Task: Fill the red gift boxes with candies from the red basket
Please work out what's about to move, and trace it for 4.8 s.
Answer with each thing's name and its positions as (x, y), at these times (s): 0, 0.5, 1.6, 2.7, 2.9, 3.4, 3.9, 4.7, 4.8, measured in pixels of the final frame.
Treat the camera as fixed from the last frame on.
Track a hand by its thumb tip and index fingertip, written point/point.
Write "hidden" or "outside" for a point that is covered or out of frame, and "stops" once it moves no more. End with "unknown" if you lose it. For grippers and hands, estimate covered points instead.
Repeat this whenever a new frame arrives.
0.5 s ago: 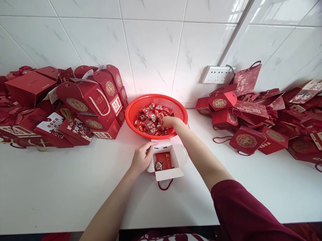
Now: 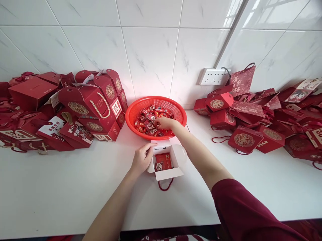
red gift box with gold characters and cord handle: (165, 163) (165, 165) (165, 165) (165, 164) (165, 165) (166, 162) (163, 170) (166, 171) (167, 171)
left hand: (153, 148)/(158, 144) (153, 150)/(159, 146) (153, 150)/(158, 146) (150, 150)/(152, 137) (149, 148)/(156, 144) (156, 156)/(164, 157) (143, 170)/(158, 160) (163, 164)/(166, 154) (163, 164)/(166, 153)
right hand: (160, 129)/(156, 127) (163, 130)/(163, 128) (151, 140)/(150, 140) (188, 142)/(183, 139) (186, 164)/(180, 147) (177, 160)/(175, 145) (179, 167)/(170, 153) (175, 167)/(170, 164) (175, 166)/(170, 163)

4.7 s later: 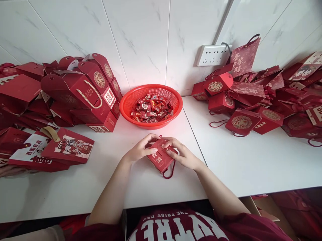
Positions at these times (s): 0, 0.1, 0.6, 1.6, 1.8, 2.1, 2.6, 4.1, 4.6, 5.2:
red gift box with gold characters and cord handle: (162, 156) (162, 156) (162, 157) (153, 161) (112, 149) (101, 145) (96, 142) (95, 140) (97, 136) (96, 133)
left hand: (158, 150)/(160, 141) (158, 150)/(161, 140) (157, 152)/(164, 140) (154, 172)/(150, 157) (122, 159)/(109, 147) (110, 151)/(96, 143) (104, 146)/(93, 139) (103, 144)/(91, 136) (104, 141)/(90, 132) (155, 149)/(159, 138)
right hand: (169, 152)/(165, 149) (169, 151)/(164, 149) (170, 151)/(163, 150) (167, 151)/(162, 148) (170, 147)/(166, 144) (167, 149)/(164, 146) (164, 153)/(163, 150) (164, 155)/(161, 149) (164, 156)/(160, 150) (243, 111)/(257, 105)

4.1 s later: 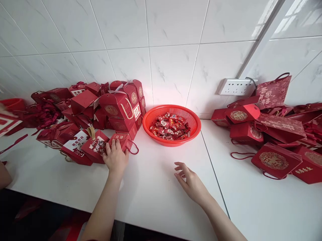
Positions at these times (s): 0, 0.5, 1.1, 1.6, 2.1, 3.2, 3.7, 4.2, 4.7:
red gift box with gold characters and cord handle: (120, 143) (122, 140) (124, 138) stops
red gift box with round gold emblem and cord handles: (275, 161) (275, 161) (274, 155) (266, 149) (208, 135) (185, 173) stops
red gift box with round gold emblem and cord handles: (309, 165) (309, 165) (309, 165) (309, 165) (309, 165) (309, 165) (309, 165) (276, 170) (252, 174)
small faceted red gift box with gold emblem: (247, 133) (247, 133) (247, 133) (247, 133) (247, 133) hidden (210, 149) stops
tapered red gift box with floral pattern: (281, 128) (281, 128) (281, 128) (281, 128) (281, 128) (281, 128) (276, 121) (261, 124) (248, 126)
left hand: (126, 148)/(118, 139) (126, 146)/(118, 135) (169, 164)/(175, 155) (170, 165)/(175, 155) unknown
right hand: (177, 173)/(175, 166) (177, 174)/(174, 167) (277, 146)/(297, 142) (298, 154)/(283, 155) (267, 147)/(262, 144) unknown

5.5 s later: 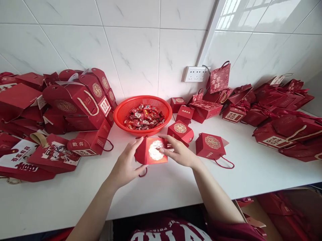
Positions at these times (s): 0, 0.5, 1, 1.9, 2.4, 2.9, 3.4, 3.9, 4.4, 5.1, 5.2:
red gift box with round gold emblem and cord handles: (152, 151) (147, 156) (150, 156) (150, 159) (152, 161) (154, 157) (155, 153) (154, 156) (153, 148) (155, 150) (154, 151)
left hand: (145, 162)/(142, 138) (144, 153)/(152, 152) (142, 156)/(145, 154) (145, 147)/(145, 155) (144, 154)/(148, 154) (145, 160)/(154, 156) (143, 153)/(138, 152) (146, 152)/(134, 159) (138, 144)/(134, 146) (139, 146)/(140, 142) (139, 146)/(139, 142)
right hand: (162, 149)/(159, 138) (158, 148)/(154, 147) (156, 160)/(155, 158) (151, 171)/(151, 169) (147, 173)/(150, 165) (160, 149)/(167, 153) (165, 151)/(173, 156) (164, 152)/(170, 156) (162, 128)/(168, 134) (156, 131)/(155, 129) (156, 129)/(155, 128)

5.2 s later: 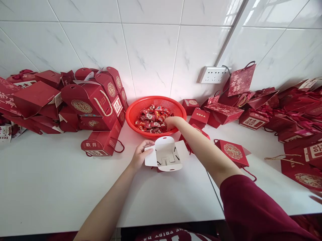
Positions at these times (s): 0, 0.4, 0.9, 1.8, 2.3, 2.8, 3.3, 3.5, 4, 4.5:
dark red wrapped candy: hidden (165, 122) (170, 131) (161, 158) stops
left hand: (153, 149)/(153, 145) (151, 150)/(150, 148) (152, 150)/(152, 149) (150, 153)/(149, 154) (149, 155)/(149, 156) stops
right hand: (169, 131)/(168, 130) (169, 123)/(165, 119) (176, 131)/(171, 124) (162, 124)/(158, 126) (156, 135)/(150, 136) (155, 131)/(153, 126) (150, 131)/(142, 130) (151, 135)/(141, 133) (155, 130)/(148, 130) (160, 126)/(156, 121)

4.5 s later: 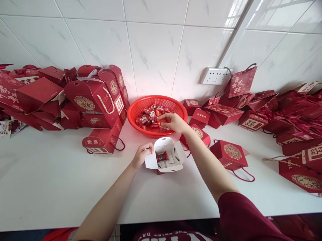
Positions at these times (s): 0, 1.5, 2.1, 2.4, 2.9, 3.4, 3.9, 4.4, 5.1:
bright red candy with gold lettering: (162, 121) (169, 145) (163, 134) (164, 133) (165, 135) (171, 166) stops
left hand: (152, 153)/(152, 154) (171, 135)/(168, 146) (161, 124)/(157, 139) (159, 123)/(157, 137) (163, 126)/(157, 140) (152, 131)/(151, 129) (152, 121)/(150, 122) (151, 110)/(148, 117) (149, 115)/(147, 117)
right hand: (161, 124)/(158, 120) (179, 139)/(187, 148) (168, 138)/(168, 124) (167, 133)/(164, 125) (169, 133)/(166, 130) (175, 136)/(171, 133) (174, 130)/(171, 131) stops

